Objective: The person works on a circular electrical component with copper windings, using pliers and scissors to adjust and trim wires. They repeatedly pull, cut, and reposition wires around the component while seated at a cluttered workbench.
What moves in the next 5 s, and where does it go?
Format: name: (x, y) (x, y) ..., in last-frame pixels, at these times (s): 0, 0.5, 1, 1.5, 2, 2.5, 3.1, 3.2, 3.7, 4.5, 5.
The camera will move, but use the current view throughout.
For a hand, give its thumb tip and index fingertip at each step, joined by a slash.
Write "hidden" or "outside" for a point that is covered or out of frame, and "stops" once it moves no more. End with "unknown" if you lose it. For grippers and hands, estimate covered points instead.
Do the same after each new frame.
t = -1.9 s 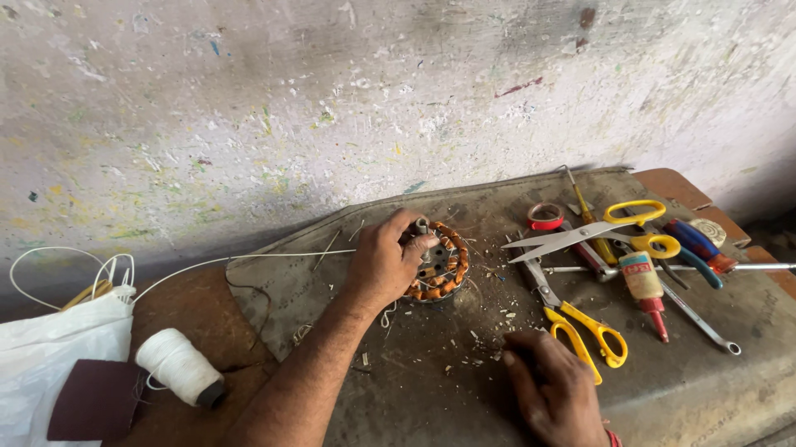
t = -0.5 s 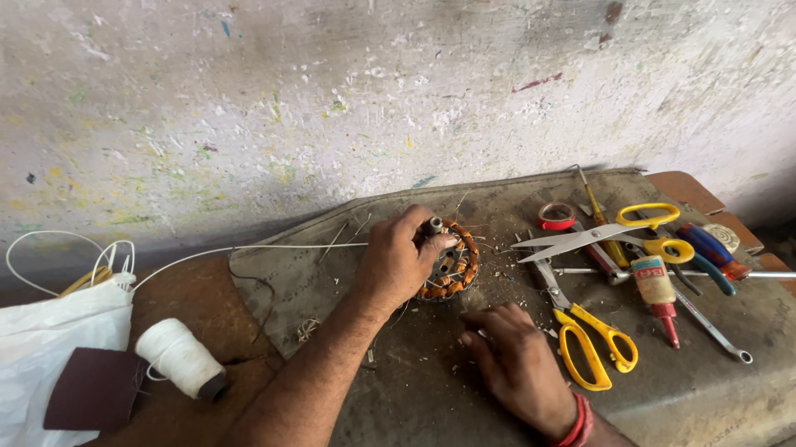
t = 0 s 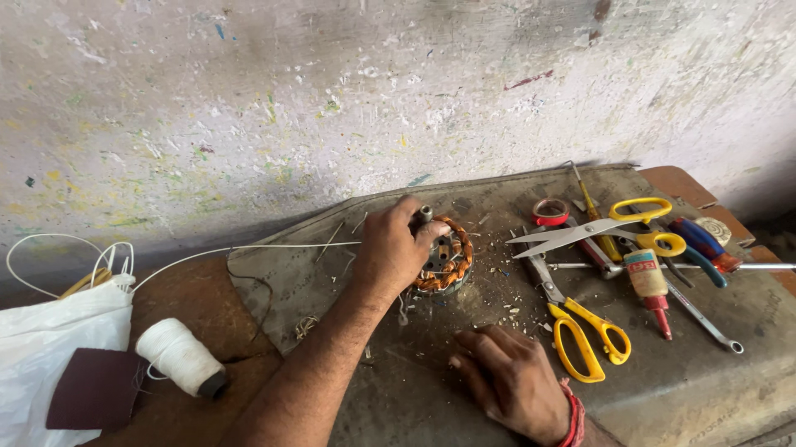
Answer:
left hand: (447, 228)/(427, 211) (426, 223)/(424, 203) (443, 230)/(448, 205) (441, 220)/(449, 203) (436, 221)/(442, 203) (431, 221)/(439, 203) (429, 219)/(435, 198) stops
right hand: (457, 359)/(462, 339) (458, 344)/(456, 321) (483, 309)/(479, 295) (476, 314)/(478, 278) (458, 296)/(445, 261) (464, 292)/(462, 273) (460, 332)/(446, 311) (456, 317)/(446, 305) (463, 324)/(473, 322) (461, 326)/(442, 296) (460, 330)/(461, 310)

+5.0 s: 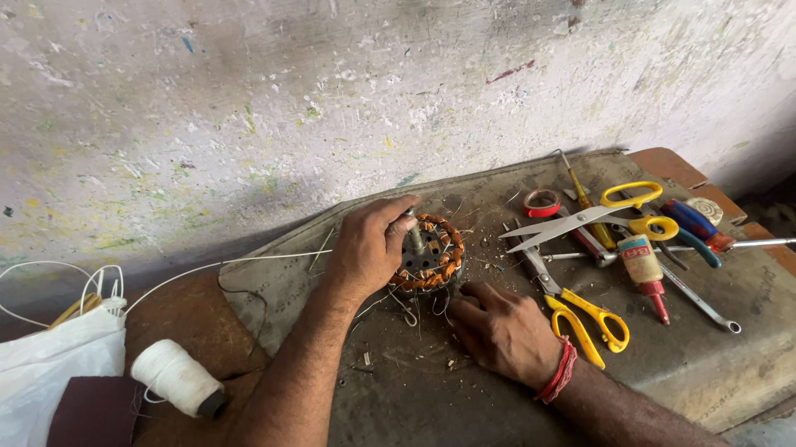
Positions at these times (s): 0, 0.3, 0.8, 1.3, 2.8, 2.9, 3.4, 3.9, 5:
thin looped scrap of cord: (408, 314) (408, 314) (408, 314) (408, 314) (408, 314) (408, 314) (420, 343) hidden (616, 170)
left hand: (413, 220)/(417, 200) (412, 219)/(414, 198) (411, 217)/(412, 196) (411, 217)/(411, 197) (413, 217)/(413, 195) (412, 218)/(413, 198) (410, 217)/(411, 196) (409, 215)/(411, 193) (433, 232)/(434, 208)
right hand: (455, 328)/(454, 309) (440, 339)/(432, 304) (443, 336)/(444, 304) (465, 336)/(459, 317) (413, 396)/(412, 331) (404, 380)/(408, 317) (459, 401)/(458, 386) (712, 251)/(704, 255) (507, 300)/(510, 283)

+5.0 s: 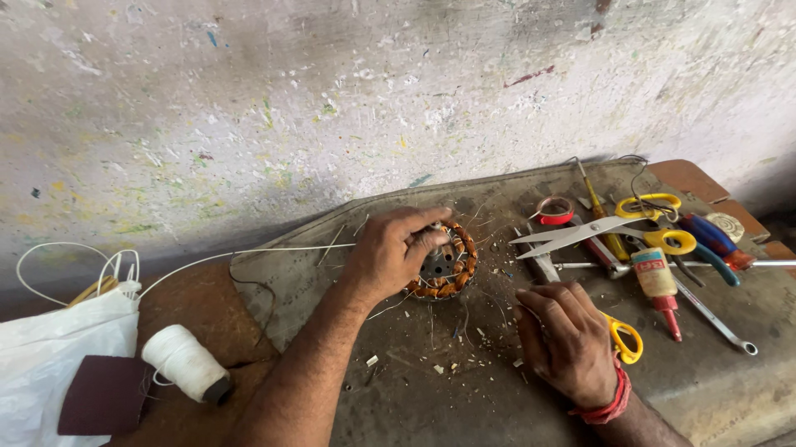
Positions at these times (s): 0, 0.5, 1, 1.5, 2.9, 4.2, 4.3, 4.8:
left hand: (448, 237)/(450, 213) (437, 227)/(429, 200) (430, 232)/(441, 215) (436, 229)/(450, 213) (438, 251)/(446, 230) (468, 258)/(462, 259) (481, 278)/(473, 274) (463, 281)/(462, 278)
right hand: (519, 310)/(523, 293) (532, 304)/(538, 290) (555, 295)/(563, 288) (545, 298)/(551, 287) (510, 293)/(514, 288) (502, 297)/(501, 284) stops

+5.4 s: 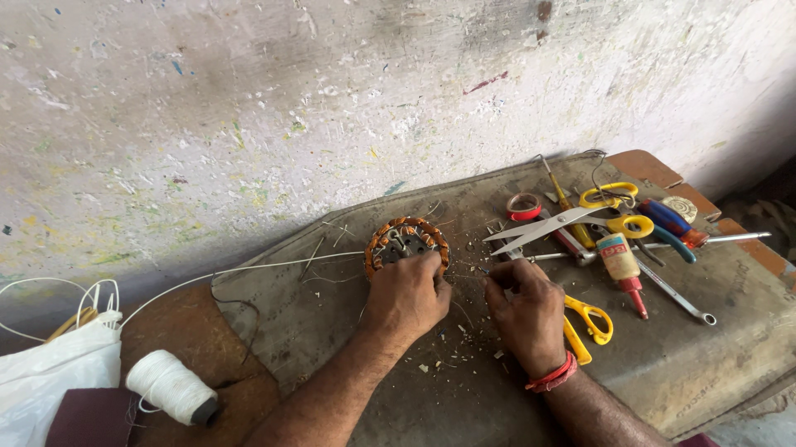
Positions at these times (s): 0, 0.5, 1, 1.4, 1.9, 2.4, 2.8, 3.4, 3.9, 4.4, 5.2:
left hand: (442, 279)/(434, 276) (435, 268)/(431, 274) (437, 267)/(430, 266) (441, 264)/(437, 266) (445, 270)/(441, 265) (448, 279)/(446, 267) (427, 298)/(428, 285) (430, 302)/(432, 291) (412, 285)/(408, 282) (411, 294)/(411, 281) (425, 285)/(424, 281)
right hand: (489, 281)/(495, 272) (492, 283)/(498, 277) (484, 255)/(487, 252) (481, 223)/(490, 217) (443, 318)/(455, 305) (443, 309)/(446, 298) (449, 313)/(449, 303) (450, 312)/(445, 301) (455, 308)/(454, 299) (433, 290)/(434, 274) (447, 297)/(445, 286)

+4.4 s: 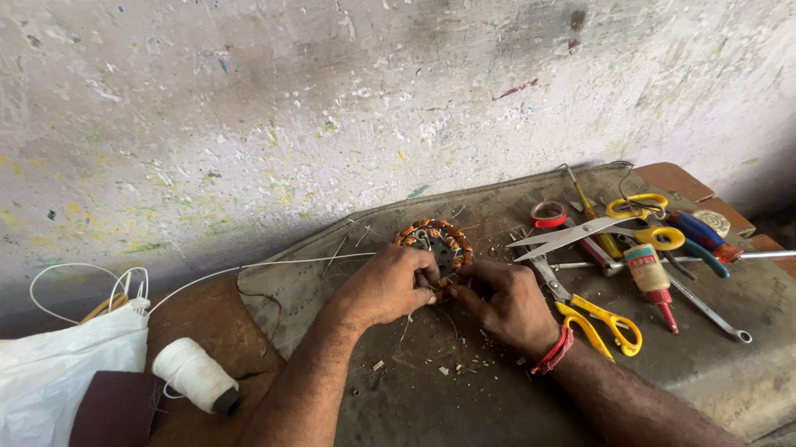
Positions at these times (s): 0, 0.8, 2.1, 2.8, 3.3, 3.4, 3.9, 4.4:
left hand: (433, 297)/(433, 283) (447, 288)/(445, 284) (455, 290)/(458, 272) (453, 294)/(459, 277) (458, 289)/(455, 284) (458, 289)/(455, 284) (452, 289)/(460, 275) (449, 288)/(459, 275)
right hand: (455, 294)/(457, 277) (470, 301)/(468, 290) (471, 286)/(470, 283) (474, 279)/(474, 281) (481, 273)/(481, 275) (483, 272)/(484, 275) (485, 295)/(482, 279) (481, 296)/(477, 288)

